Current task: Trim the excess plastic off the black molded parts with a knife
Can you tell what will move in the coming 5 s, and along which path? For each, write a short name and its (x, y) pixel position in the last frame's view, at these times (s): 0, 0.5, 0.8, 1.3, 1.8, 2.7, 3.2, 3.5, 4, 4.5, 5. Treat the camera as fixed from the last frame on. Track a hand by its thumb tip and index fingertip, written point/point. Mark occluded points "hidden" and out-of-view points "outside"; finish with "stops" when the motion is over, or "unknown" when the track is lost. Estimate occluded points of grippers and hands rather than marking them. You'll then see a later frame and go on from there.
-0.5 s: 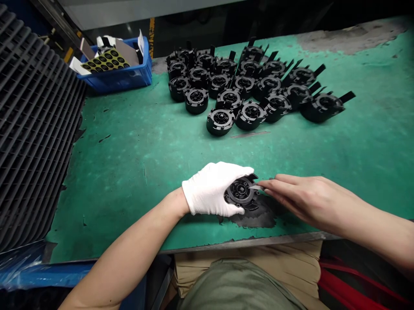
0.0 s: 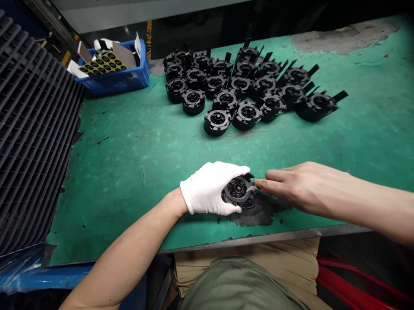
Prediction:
metal trimming knife: (257, 188) (259, 189) (259, 190) (260, 189) (258, 189) (260, 190) (259, 188) (260, 186) (266, 205) (262, 201) (258, 198)
left hand: (238, 207)/(250, 173) (248, 213)/(246, 163) (241, 205)/(247, 164) (242, 205)/(247, 164) (241, 204)/(247, 164) (242, 205)/(248, 165) (242, 202)/(251, 169) (245, 223)/(241, 173) (251, 214)/(240, 179) (256, 217)/(242, 176) (256, 207)/(246, 168)

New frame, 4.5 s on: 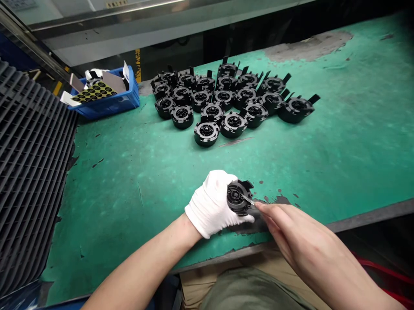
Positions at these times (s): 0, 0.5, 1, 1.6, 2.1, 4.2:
metal trimming knife: (258, 207) (255, 204) (255, 203) (278, 194) (257, 191) hidden
left hand: (256, 224)/(237, 184) (255, 214)/(240, 176) (250, 209)/(240, 181) (237, 219)/(243, 177) (248, 229)/(241, 176) (246, 226)/(241, 179)

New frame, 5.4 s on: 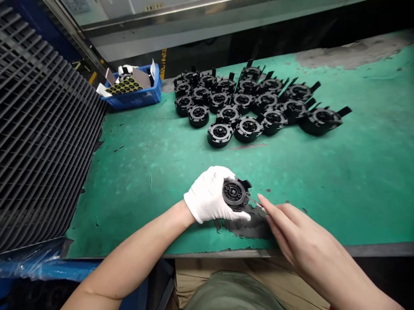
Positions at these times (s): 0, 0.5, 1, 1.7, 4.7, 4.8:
metal trimming knife: (260, 206) (253, 202) (275, 209) (252, 210) hidden (276, 205)
left hand: (251, 226)/(232, 181) (255, 218)/(239, 178) (227, 208)/(248, 180) (235, 227)/(246, 182) (240, 221)/(244, 177) (239, 213)/(243, 171)
right hand: (270, 221)/(258, 198) (280, 219)/(256, 197) (284, 221)/(272, 201) (295, 228)/(251, 201) unknown

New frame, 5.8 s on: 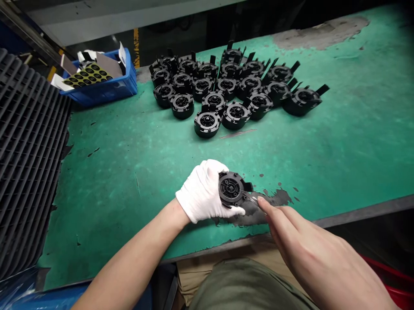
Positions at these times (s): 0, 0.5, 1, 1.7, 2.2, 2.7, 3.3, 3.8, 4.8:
round black molded plastic part: (231, 188) (231, 188) (231, 189) (230, 192) (230, 192) (230, 192) (231, 193) (237, 194) (249, 191)
metal trimming knife: (256, 201) (255, 200) (256, 202) (255, 186) (251, 187) (250, 190) (259, 196) (264, 185) (273, 164)
left hand: (245, 219)/(227, 173) (244, 218)/(226, 173) (244, 218)/(227, 173) (241, 215)/(237, 181) (241, 216)/(236, 182) (241, 217)/(237, 181) (237, 217)/(238, 174) (241, 215)/(243, 184) (241, 219)/(228, 185)
right hand: (296, 233)/(257, 195) (300, 231)/(259, 195) (282, 220)/(258, 208) (286, 193)/(253, 181) (293, 201)/(256, 179) (293, 206)/(254, 184) (272, 197)/(249, 191) unknown

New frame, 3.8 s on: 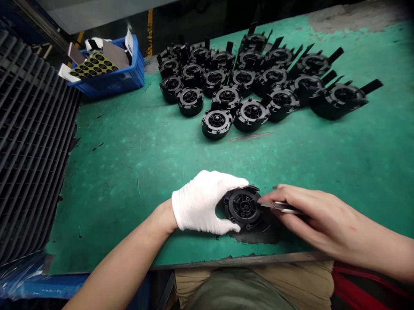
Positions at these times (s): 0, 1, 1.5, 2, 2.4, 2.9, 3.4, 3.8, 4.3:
round black molded plastic part: (244, 207) (258, 204) (253, 208) (250, 212) (250, 213) (250, 213) (250, 213) (248, 210) (248, 201)
metal trimming knife: (277, 201) (291, 177) (286, 216) (284, 217) (277, 214) (278, 213) (276, 214) (277, 211) (277, 206)
left hand: (246, 231)/(251, 196) (246, 233)/(234, 193) (254, 248)/(256, 189) (259, 250)/(254, 207) (263, 253)/(253, 207) (265, 255)/(252, 209) (262, 253)/(251, 210) (261, 251)/(250, 202) (264, 229)/(246, 204)

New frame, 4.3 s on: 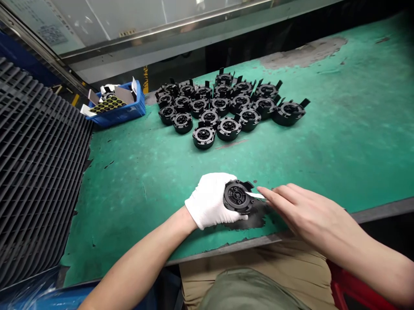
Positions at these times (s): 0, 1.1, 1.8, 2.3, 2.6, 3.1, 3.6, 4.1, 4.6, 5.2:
round black molded plastic part: (237, 195) (238, 197) (242, 196) (240, 196) (238, 198) (238, 198) (238, 198) (233, 189) (234, 190) (233, 185)
metal trimming knife: (258, 195) (254, 194) (257, 188) (265, 198) (260, 195) (258, 193) (257, 192) (259, 195) (255, 197) (264, 184)
left hand: (252, 217)/(236, 198) (246, 213)/(238, 196) (246, 216)/(239, 182) (249, 215)/(247, 173) (236, 217)/(249, 176) (249, 223)/(250, 179) (247, 223)/(251, 180) (248, 217)/(236, 190) (243, 205)/(239, 193) (247, 212)/(232, 181)
right hand: (280, 201)/(259, 191) (275, 200)/(257, 194) (281, 196)/(260, 188) (284, 199)/(264, 192) (271, 198)/(259, 192) (279, 187)/(256, 190) (270, 184)/(254, 190) (271, 202)/(256, 187) (290, 209)/(256, 194) (271, 194)/(260, 189)

